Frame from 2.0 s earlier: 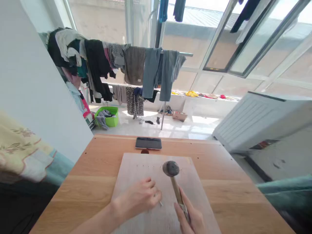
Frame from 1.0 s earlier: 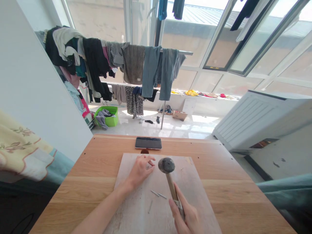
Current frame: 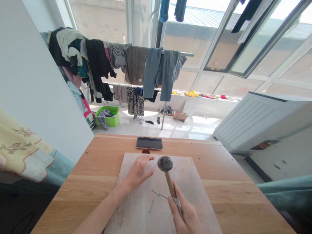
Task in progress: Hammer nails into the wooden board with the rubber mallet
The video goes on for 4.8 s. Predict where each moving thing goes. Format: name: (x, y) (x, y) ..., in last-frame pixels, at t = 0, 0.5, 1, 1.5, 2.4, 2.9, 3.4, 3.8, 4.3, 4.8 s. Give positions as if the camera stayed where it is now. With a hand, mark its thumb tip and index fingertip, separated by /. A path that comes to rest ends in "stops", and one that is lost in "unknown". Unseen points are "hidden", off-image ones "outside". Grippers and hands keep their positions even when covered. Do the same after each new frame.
rubber mallet: (170, 183) (184, 185) (175, 188) (173, 197) (157, 176) (175, 181) (169, 182) (161, 178) (154, 177) (170, 179)
metal nail: (163, 196) (155, 179) (147, 165) (147, 163) (146, 163) (148, 166) stops
metal nail: (156, 192) (156, 192) (156, 192) (156, 192) (156, 192) (148, 177) (141, 163) (142, 163) (143, 162) (144, 165)
left hand: (153, 168)/(155, 160) (168, 200)/(169, 202) (148, 166)/(150, 166) (149, 165)/(151, 162) (149, 166)/(152, 160) (163, 201)/(162, 201) (144, 164)/(146, 164) (143, 165)/(146, 162) (144, 164)/(146, 158) unknown
right hand: (171, 197)/(171, 181) (185, 201)/(185, 186) (177, 202)/(176, 188) (171, 205)/(170, 194) (155, 181)/(154, 170) (172, 184)/(172, 175) (166, 186)/(167, 176) (158, 182)/(159, 174) (152, 181)/(151, 170) (167, 183)/(168, 174)

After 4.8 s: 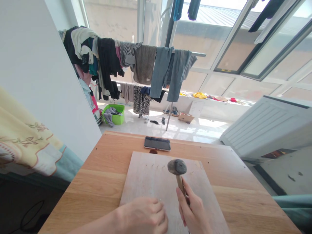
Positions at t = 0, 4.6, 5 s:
rubber mallet: (180, 184) (184, 214) (199, 212)
right hand: (178, 187)/(177, 178) (175, 232)/(167, 227) (193, 228)/(184, 221)

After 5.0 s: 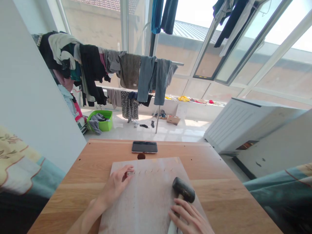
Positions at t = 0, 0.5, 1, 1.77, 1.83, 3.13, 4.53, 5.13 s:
rubber mallet: (179, 203) (177, 205) (177, 205) (177, 205) (177, 205) (177, 205) (177, 205) outside
wooden board: (152, 198) (152, 198) (152, 198) (152, 198) (152, 198) (109, 209) (154, 224) (153, 212)
left hand: (132, 175)/(134, 169) (136, 173)/(139, 171) (143, 170)/(145, 169) (149, 187)/(151, 176) (145, 197)/(147, 179) (49, 226)/(45, 214) outside (130, 231)/(139, 226)
right hand: (178, 221)/(170, 216) (172, 165)/(170, 170) (163, 166)/(163, 173) (157, 181)/(153, 184) (157, 183)/(151, 186) unknown

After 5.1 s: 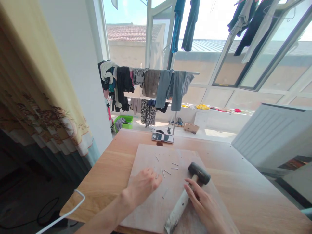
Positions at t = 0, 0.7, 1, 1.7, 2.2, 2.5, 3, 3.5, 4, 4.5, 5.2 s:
rubber mallet: (191, 187) (173, 160) (135, 136) (135, 139) (135, 140) (138, 150) (137, 149) (137, 148) (137, 148) (139, 148) (140, 145)
metal nail: (154, 178) (154, 178) (154, 178) (151, 151) (150, 152) (151, 154) (150, 153) stops
left hand: (152, 182)/(158, 180) (173, 176)/(172, 175) (138, 144)/(136, 147) (132, 148)/(129, 152) (133, 150)/(130, 153) (131, 158)/(133, 152) (129, 156)/(131, 150) (130, 155)/(131, 149) (129, 155)/(131, 149) (130, 156)/(133, 150) (135, 154)/(135, 148)
right hand: (186, 185)/(183, 182) (190, 177)/(192, 168) (157, 180)/(151, 179) (152, 151)/(150, 152) (152, 153)/(149, 145) (152, 153)/(150, 143) (152, 153)/(151, 141) (151, 152)/(150, 140) (151, 153)/(152, 140) (152, 153)/(151, 141) (162, 161)/(157, 155)

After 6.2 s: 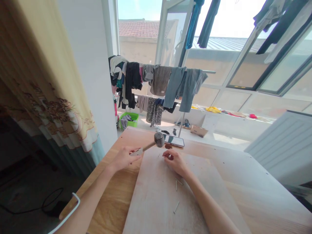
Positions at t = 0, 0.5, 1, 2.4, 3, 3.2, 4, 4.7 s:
rubber mallet: (147, 147) (148, 148) (148, 148) (152, 154) (151, 150) stops
right hand: (166, 158)/(163, 158) (167, 158)/(163, 158) (165, 156)/(161, 155) (165, 157)/(165, 144) (174, 166)/(169, 160) (172, 164)/(171, 161) (167, 162)/(171, 163) (167, 155)/(169, 156)

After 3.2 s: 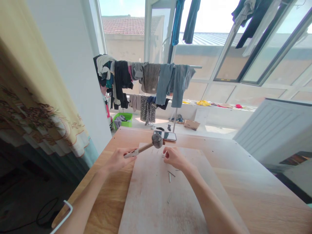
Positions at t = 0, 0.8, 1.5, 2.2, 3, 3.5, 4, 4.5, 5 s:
rubber mallet: (144, 148) (144, 148) (144, 149) (147, 149) (146, 148) (142, 143) (141, 142) (147, 146) (154, 150)
left hand: (136, 157)/(138, 148) (136, 158)/(138, 148) (136, 158)/(138, 149) (139, 159)/(141, 150) (140, 157)/(141, 149) (139, 153)/(138, 145) (137, 151)/(136, 144) (141, 156)/(141, 147) (147, 160)/(149, 151)
right hand: (165, 159)/(163, 156) (160, 157)/(164, 158) (159, 151)/(162, 152) (163, 153)/(162, 148) (165, 154)/(163, 145) (180, 161)/(176, 159) (170, 154)/(167, 152) (167, 153)/(166, 146) (168, 153)/(167, 145)

